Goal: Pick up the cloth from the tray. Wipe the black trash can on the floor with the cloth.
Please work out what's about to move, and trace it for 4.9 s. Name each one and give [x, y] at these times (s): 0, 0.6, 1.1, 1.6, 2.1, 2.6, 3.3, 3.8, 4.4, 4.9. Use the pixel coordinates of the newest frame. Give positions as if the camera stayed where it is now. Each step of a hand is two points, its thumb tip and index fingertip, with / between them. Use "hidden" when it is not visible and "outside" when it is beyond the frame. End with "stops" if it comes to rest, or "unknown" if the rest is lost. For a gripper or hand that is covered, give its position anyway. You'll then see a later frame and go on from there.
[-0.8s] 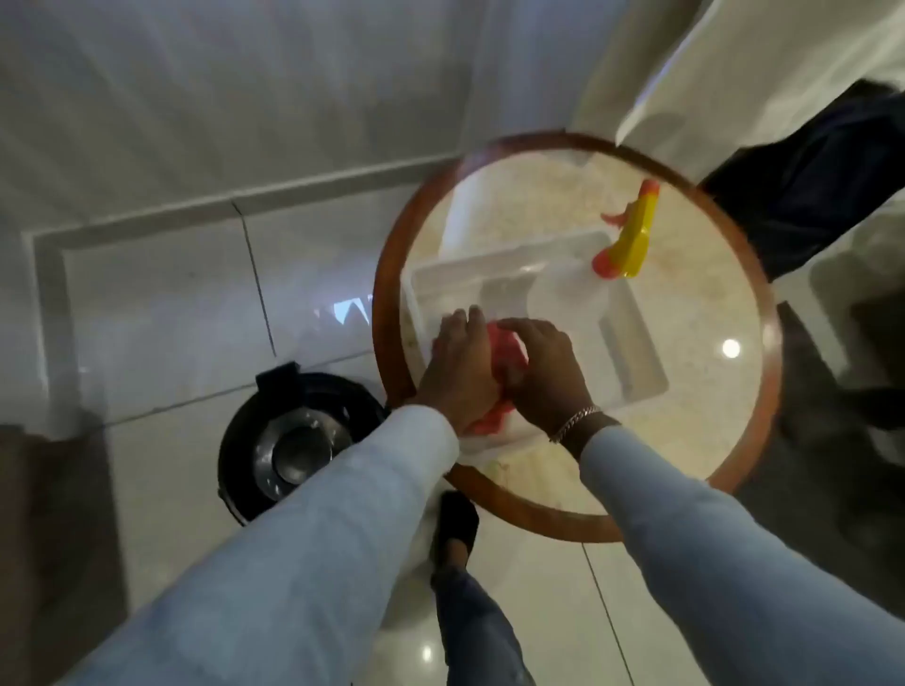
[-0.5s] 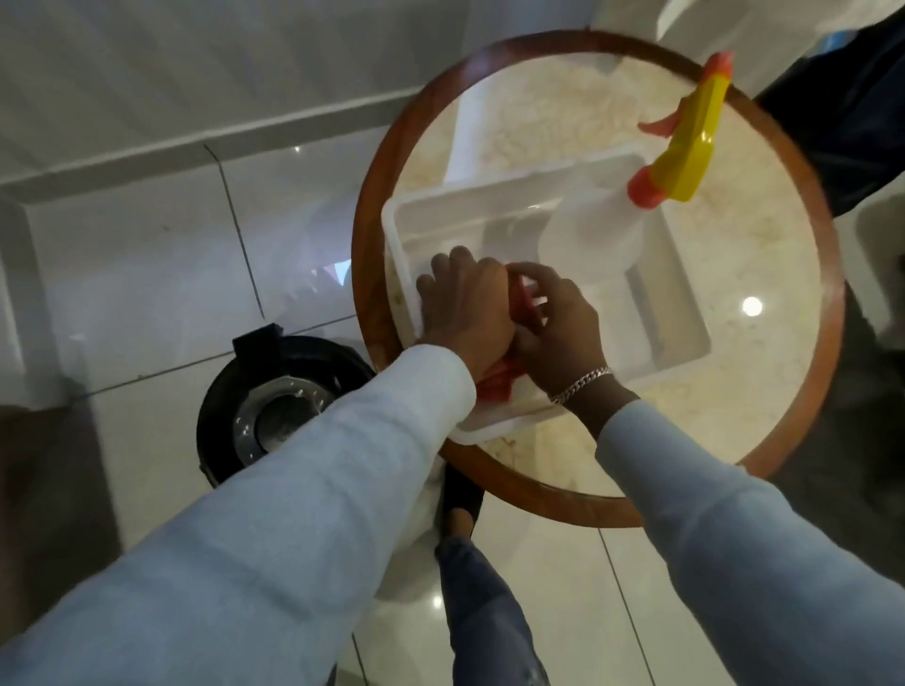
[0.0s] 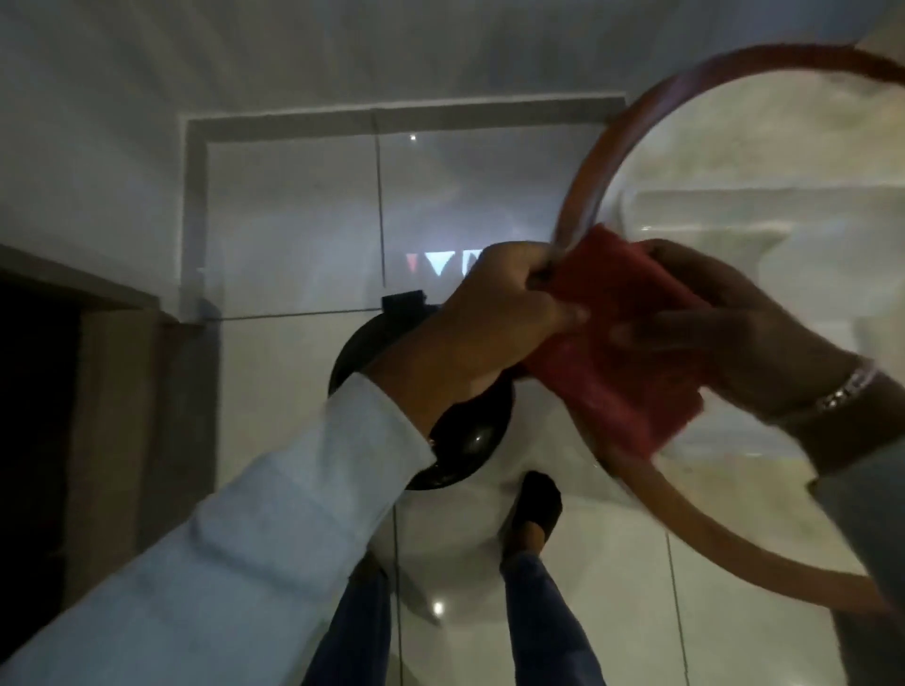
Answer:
red cloth: [617, 339] [439, 370] [455, 371] [428, 351] [423, 389] [431, 436] [377, 363] [387, 406] [402, 402] [383, 414]
left hand: [579, 317]/[588, 283] [386, 458]/[371, 351] [383, 453]/[379, 346] [385, 449]/[380, 344] [383, 449]/[378, 345] [383, 446]/[378, 342] [374, 449]/[363, 344] [375, 445]/[370, 346] [372, 447]/[369, 345] [364, 452]/[369, 347]
right hand: [611, 357]/[588, 281] [416, 399]/[434, 364] [430, 376]/[467, 336] [405, 363]/[436, 324] [400, 422]/[406, 378] [399, 462]/[416, 424] [354, 381]/[367, 352] [360, 441]/[362, 413] [379, 430]/[380, 400] [351, 449]/[351, 427]

